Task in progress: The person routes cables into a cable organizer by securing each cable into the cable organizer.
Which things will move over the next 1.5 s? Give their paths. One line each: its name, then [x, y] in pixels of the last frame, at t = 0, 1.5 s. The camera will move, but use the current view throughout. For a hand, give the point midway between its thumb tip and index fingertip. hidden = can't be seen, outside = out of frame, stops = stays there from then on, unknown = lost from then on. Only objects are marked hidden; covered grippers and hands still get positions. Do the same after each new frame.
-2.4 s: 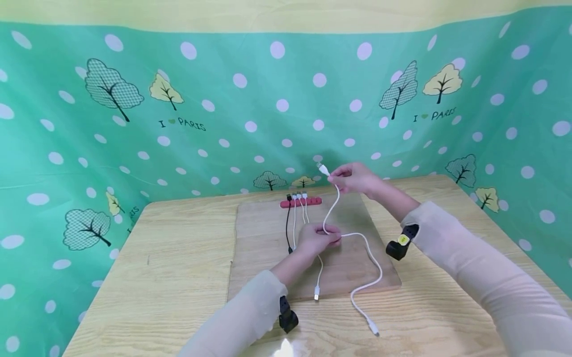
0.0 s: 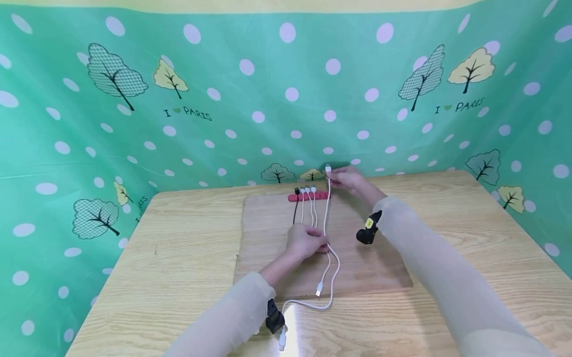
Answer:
right hand: [324, 175] [315, 186]

